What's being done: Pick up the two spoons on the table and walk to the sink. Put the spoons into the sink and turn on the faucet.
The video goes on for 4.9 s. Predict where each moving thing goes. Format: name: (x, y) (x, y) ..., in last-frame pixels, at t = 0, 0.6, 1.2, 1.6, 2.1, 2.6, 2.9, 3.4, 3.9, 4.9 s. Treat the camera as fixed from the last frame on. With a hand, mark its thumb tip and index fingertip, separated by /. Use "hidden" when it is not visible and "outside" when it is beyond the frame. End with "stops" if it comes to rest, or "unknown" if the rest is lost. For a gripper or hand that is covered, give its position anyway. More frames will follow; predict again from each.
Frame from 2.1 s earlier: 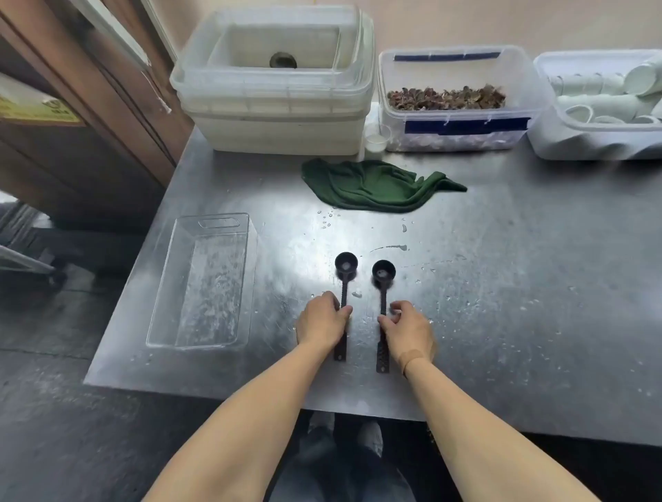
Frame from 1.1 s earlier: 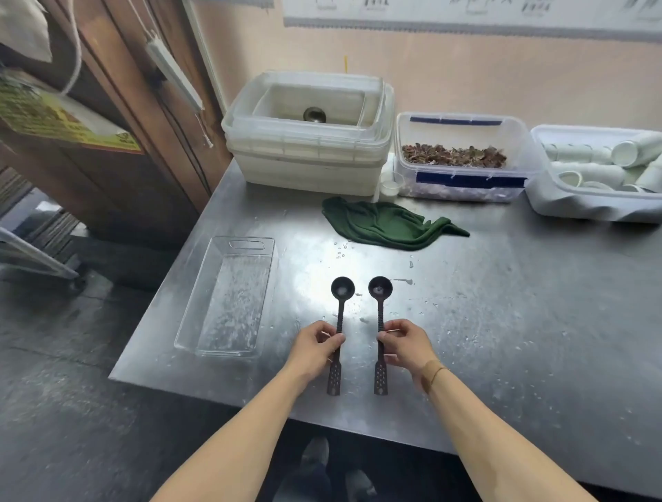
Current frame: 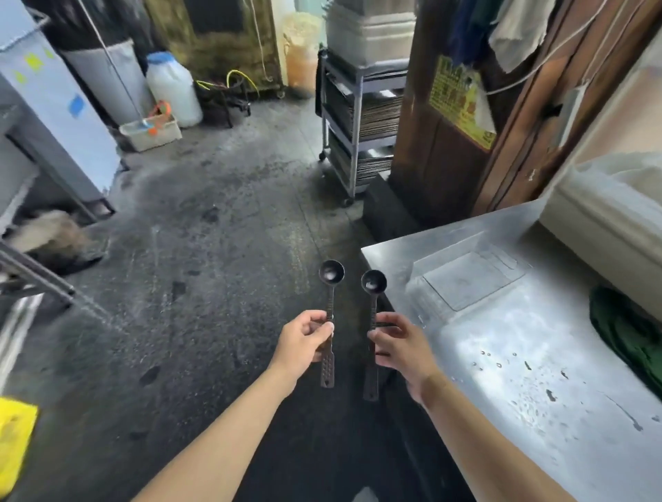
black long-handled measuring spoon: (329, 320) (32, 431) outside outside outside hidden hidden hidden hidden outside
black long-handled measuring spoon: (372, 331) (93, 412) outside outside outside hidden hidden hidden outside outside
left hand: (326, 326)/(326, 319) (78, 421)/(74, 413) outside outside outside outside unknown
right hand: (365, 335)/(367, 323) (126, 403)/(126, 386) outside outside outside outside outside outside outside outside

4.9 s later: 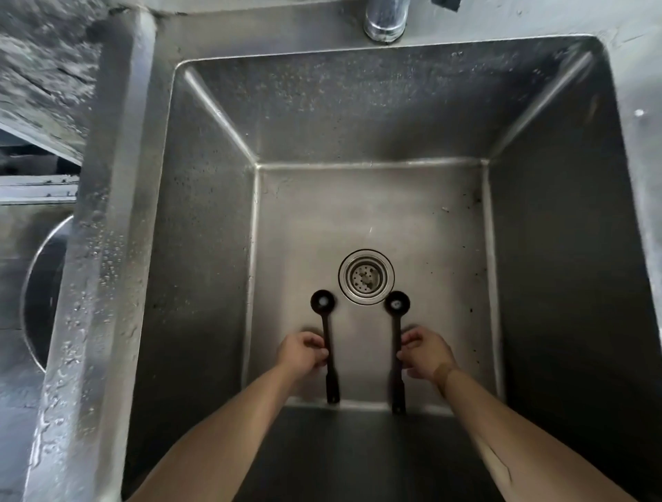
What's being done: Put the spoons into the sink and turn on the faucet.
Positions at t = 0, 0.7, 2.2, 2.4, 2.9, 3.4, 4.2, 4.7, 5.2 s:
black long-handled measuring spoon: (328, 345) (332, 346) (317, 323) stops
left hand: (323, 356)/(324, 348) (328, 353)/(327, 355) outside outside outside outside outside outside outside
right hand: (404, 360)/(402, 346) (403, 352)/(405, 350) outside outside outside outside outside outside outside

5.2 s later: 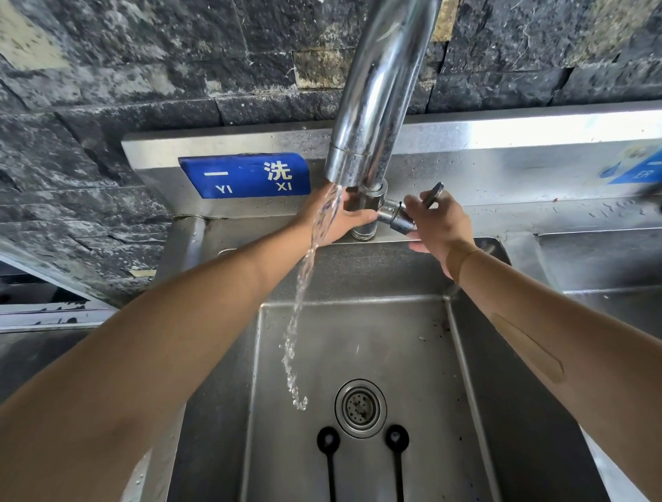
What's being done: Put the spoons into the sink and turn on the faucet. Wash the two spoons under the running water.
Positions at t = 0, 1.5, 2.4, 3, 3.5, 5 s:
black long-handled measuring spoon: (331, 481) (332, 494) (312, 493) (294, 477) (289, 447) (283, 468)
left hand: (378, 214)/(364, 182) outside/(334, 495) (321, 498)/(317, 483) (301, 489)/(302, 475) (287, 457)/(299, 458) (284, 468)/(300, 470)
right hand: (411, 196)/(410, 202) (337, 487)/(337, 462) (319, 472)/(315, 434) (299, 435)/(298, 407) (307, 410)/(294, 390) (295, 409)/(284, 401)

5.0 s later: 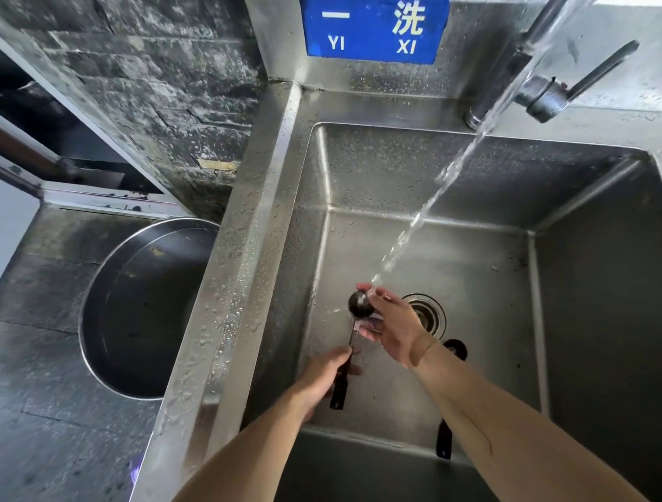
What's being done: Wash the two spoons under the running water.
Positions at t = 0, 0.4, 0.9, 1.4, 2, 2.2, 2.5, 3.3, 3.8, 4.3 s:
black long-handled measuring spoon: (349, 348) (343, 346) (366, 286) (371, 284) (356, 371) (362, 393) (369, 398) (375, 397) stops
black long-handled measuring spoon: (449, 396) (449, 396) (449, 396) (449, 396) (449, 396) (449, 396) (449, 396) (458, 393) (454, 361) (360, 358)
left hand: (351, 347)/(363, 353) (349, 349)/(352, 345) (343, 269)/(369, 286) (343, 266)/(373, 285) (356, 365)/(367, 368) (371, 392)/(374, 388) (377, 397)/(379, 394) (454, 400)/(445, 397) (440, 380)/(447, 383) (353, 377)/(362, 378)
right hand: (368, 299)/(356, 290) (365, 297)/(353, 292) (389, 232)/(379, 223) (389, 228)/(378, 218) (394, 334)/(381, 318) (403, 363)/(393, 347) (420, 382)/(411, 367) (451, 378)/(455, 367) (450, 350)/(461, 318) (370, 323)/(373, 306)

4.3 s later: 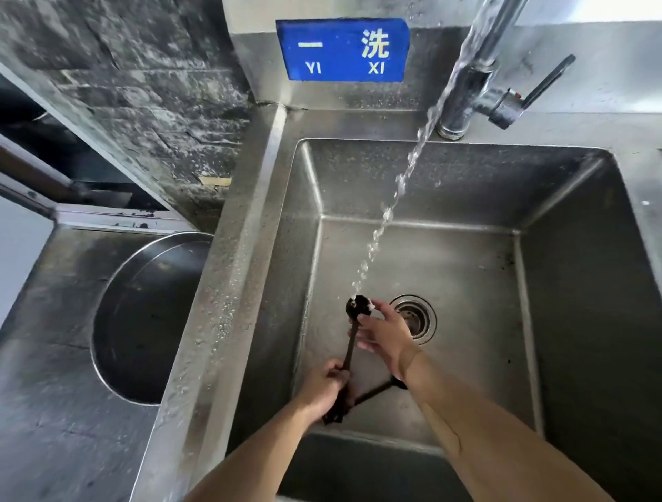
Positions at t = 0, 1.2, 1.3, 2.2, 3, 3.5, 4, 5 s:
black long-handled measuring spoon: (349, 355) (349, 301) (356, 282) (346, 330) (344, 342) (361, 261) (369, 240) (379, 364)
left hand: (345, 375)/(353, 376) (332, 308)/(357, 322) (330, 289)/(361, 306) (331, 340)/(352, 362) (337, 364)/(348, 362) (328, 270)/(354, 287) (336, 254)/(363, 272) (379, 371)/(386, 369)
right hand: (360, 323)/(363, 307) (364, 238)/(350, 240) (371, 221)/(355, 221) (360, 270)/(349, 276) (361, 288)/(354, 291) (382, 206)/(373, 207) (387, 181)/(381, 183) (390, 327)/(381, 328)

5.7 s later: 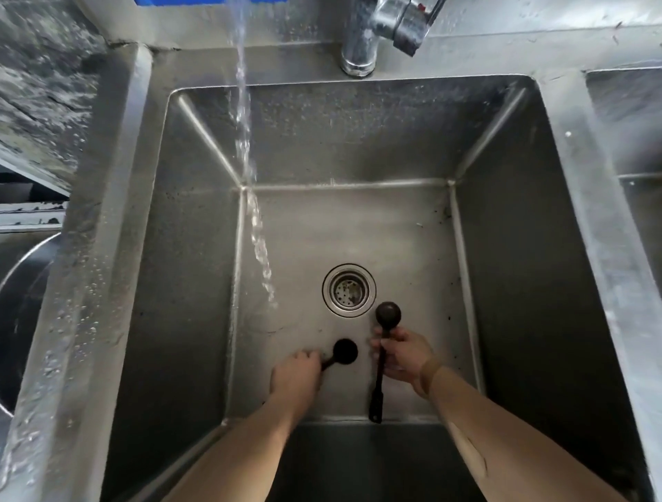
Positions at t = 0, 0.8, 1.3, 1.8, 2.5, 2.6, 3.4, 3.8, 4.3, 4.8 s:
black long-handled measuring spoon: (312, 373) (284, 346) (254, 326) (245, 221) (260, 274) (254, 293) (254, 304) (255, 248) (260, 230) (240, 346)
black long-handled measuring spoon: (382, 360) (317, 349) (273, 323) (272, 206) (277, 268) (275, 286) (286, 318) (294, 267) (296, 249) (276, 350)
left hand: (316, 370)/(319, 356) (284, 331)/(291, 330) (256, 313)/(264, 314) (246, 209)/(257, 205) (262, 261)/(268, 254) (258, 278)/(263, 270) (260, 290)/(267, 282) (258, 236)/(265, 227) (250, 208)/(275, 213) (242, 318)/(259, 322)
right hand: (382, 348)/(375, 334) (317, 335)/(309, 310) (273, 303)/(265, 285) (274, 186)/(267, 168) (276, 246)/(270, 232) (273, 262)/(266, 248) (286, 294)/(286, 274) (297, 244)/(294, 223) (298, 231)/(294, 213) (274, 328)/(271, 304)

